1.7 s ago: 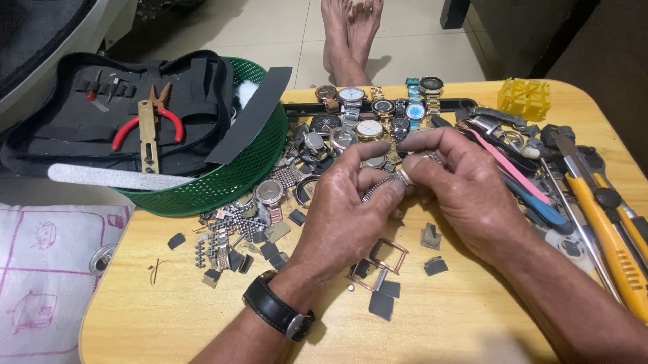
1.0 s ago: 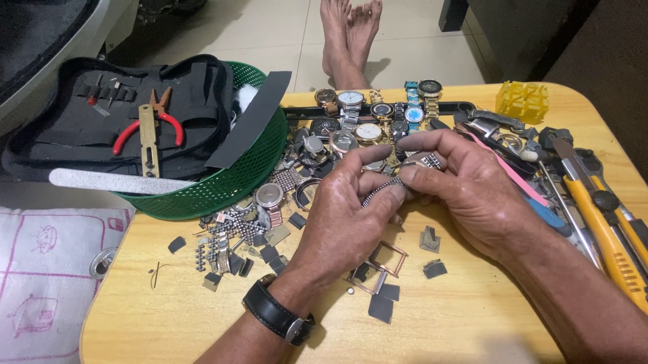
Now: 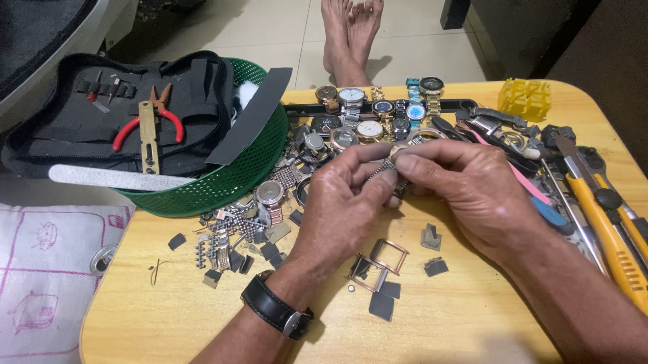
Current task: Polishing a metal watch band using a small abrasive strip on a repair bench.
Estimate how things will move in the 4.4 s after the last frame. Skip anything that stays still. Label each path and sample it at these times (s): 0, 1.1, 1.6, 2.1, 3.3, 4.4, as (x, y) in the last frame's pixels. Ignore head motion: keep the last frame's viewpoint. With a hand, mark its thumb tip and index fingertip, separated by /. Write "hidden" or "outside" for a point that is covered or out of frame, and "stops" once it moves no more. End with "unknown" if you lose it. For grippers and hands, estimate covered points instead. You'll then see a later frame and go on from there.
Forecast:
silver watch case with metal link band: (399, 158) (408, 160) (408, 161) (408, 166) (413, 162) (413, 170)
left hand: (392, 181)/(392, 151) (394, 188)/(395, 151) (393, 185)/(393, 153) (395, 187)/(400, 158) (398, 184)/(396, 163) (402, 192)/(405, 168)
right hand: (411, 167)/(401, 157) (407, 165)/(418, 121) (428, 148)/(424, 139) (423, 151)/(418, 140) (404, 168)/(407, 136) (413, 156)/(418, 133)

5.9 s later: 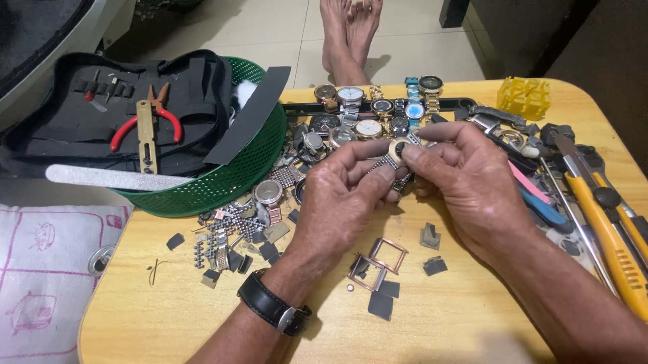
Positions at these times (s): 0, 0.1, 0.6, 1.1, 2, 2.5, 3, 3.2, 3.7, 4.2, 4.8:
silver watch case with metal link band: (399, 154) (401, 154) (407, 162) (410, 163) (409, 160) (410, 159) (405, 156) (407, 162) (407, 170) (409, 159) (405, 160)
small dark abrasive strip: (401, 150) (404, 151) (409, 155) (413, 159) (411, 155) (408, 155) (406, 154) hidden hidden hidden (408, 158)
left hand: (389, 177)/(387, 146) (388, 176)/(388, 148) (398, 180)/(397, 157) (399, 180)/(403, 163) (397, 182)/(401, 163) (394, 185)/(398, 163) (389, 180)/(393, 158) (394, 185)/(398, 163) (399, 191)/(407, 174) (396, 188)/(401, 174) (388, 180)/(389, 151)
right hand: (416, 157)/(420, 130) (422, 155)/(421, 134) (421, 151)/(423, 135) (425, 145)/(422, 147) (423, 150)/(416, 140) (414, 164)/(412, 137) (421, 164)/(411, 133) (417, 157)/(413, 140) (415, 153)/(420, 152) (404, 170)/(405, 142) (423, 154)/(413, 136)

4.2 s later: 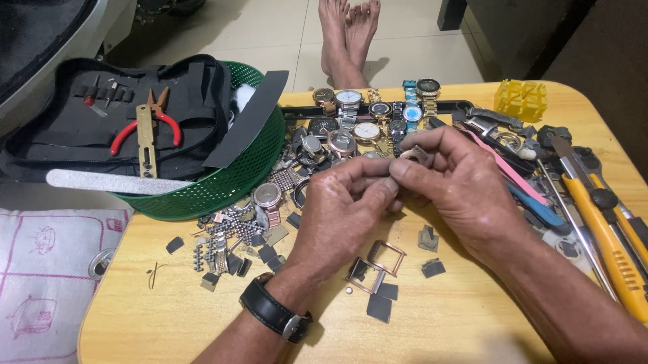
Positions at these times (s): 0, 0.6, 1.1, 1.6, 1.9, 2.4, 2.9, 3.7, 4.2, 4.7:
silver watch case with metal link band: (408, 161) (404, 162) (405, 161) (405, 173) (398, 176) (401, 184) (403, 182) (414, 180) (398, 161) (404, 166)
small dark abrasive strip: hidden (407, 160) (407, 158) (418, 165) (397, 165) hidden hidden (422, 151) (397, 152) (409, 158)
left hand: (395, 189)/(400, 175) (387, 182)/(387, 153) (388, 179)/(389, 145) (390, 172)/(393, 200) (386, 177)/(397, 195) (385, 176)/(388, 209) (386, 172)/(385, 207) (394, 177)/(397, 204) (386, 170)/(399, 164) (391, 178)/(400, 146)
right hand: (402, 171)/(403, 144) (422, 156)/(412, 138) (424, 148)/(413, 141) (434, 140)/(426, 145) (409, 167)/(396, 153) (404, 169)/(396, 174) (413, 171)/(408, 142) (429, 145)/(440, 132) (403, 159)/(417, 140) (417, 154)/(427, 144)

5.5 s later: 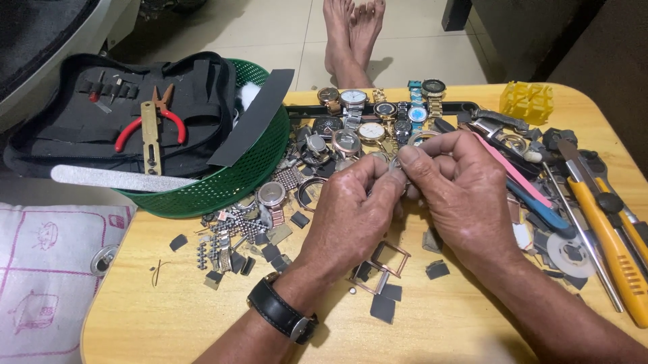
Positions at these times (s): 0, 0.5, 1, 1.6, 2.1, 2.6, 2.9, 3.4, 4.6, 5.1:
left hand: (401, 178)/(399, 198) (392, 168)/(394, 200) (392, 172)/(393, 199) (397, 177)/(392, 205) (389, 170)/(394, 195) (395, 174)/(400, 196) (396, 176)/(404, 194) (386, 167)/(395, 179) (389, 174)/(405, 178) (396, 178)/(403, 194)
right hand: (410, 160)/(416, 151) (409, 165)/(418, 144) (412, 158)/(424, 145) (416, 154)/(421, 149) (411, 166)/(414, 143) (410, 165)/(412, 146) (419, 152)/(419, 151) (427, 153)/(417, 150) (405, 167)/(404, 168) (408, 161)/(409, 173)

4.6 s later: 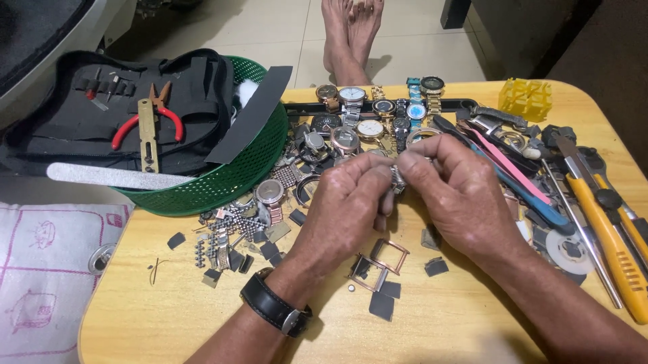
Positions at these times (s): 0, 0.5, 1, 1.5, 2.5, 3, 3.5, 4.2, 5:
silver watch case with metal link band: (399, 176) (403, 177) (404, 172) (409, 179) (395, 154) (411, 158) (407, 164) (408, 167) (402, 172)
left hand: (389, 173)/(405, 177) (396, 176)/(403, 192) (388, 171)/(399, 185) (399, 177)/(404, 186) (376, 163)/(387, 165) (391, 173)/(406, 173) (396, 176)/(402, 179) (396, 173)/(402, 186) (389, 171)/(396, 191)
right hand: (405, 165)/(403, 166) (408, 159)/(409, 172) (413, 165)/(401, 165) (416, 163)/(412, 170) (419, 151)/(420, 139) (409, 163)/(415, 136) (415, 162)/(420, 142) (418, 155)/(422, 141) (412, 162)/(404, 167)

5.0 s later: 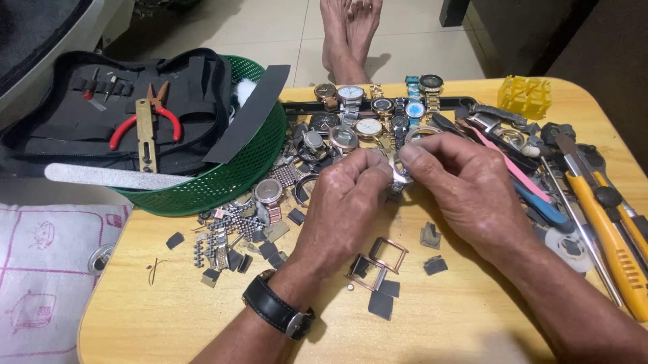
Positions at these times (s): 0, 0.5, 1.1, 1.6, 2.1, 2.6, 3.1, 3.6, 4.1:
silver watch case with metal link band: (400, 170) (406, 171) (412, 181) (413, 170) (412, 162) (410, 164) (407, 173) stops
left hand: (387, 168)/(394, 189) (393, 166)/(397, 182) (394, 171)/(403, 192) (395, 175)/(407, 179) (389, 171)/(404, 178) (387, 170)/(402, 173) (391, 173)/(406, 181) (395, 172)/(402, 183) (392, 173)/(400, 184)
right hand: (410, 159)/(403, 164) (414, 154)/(420, 173) (413, 162)/(416, 171) (431, 148)/(418, 145) (406, 168)/(393, 143) (413, 172)/(403, 151) (414, 162)/(400, 157) (414, 160)/(402, 152) (421, 162)/(422, 128)

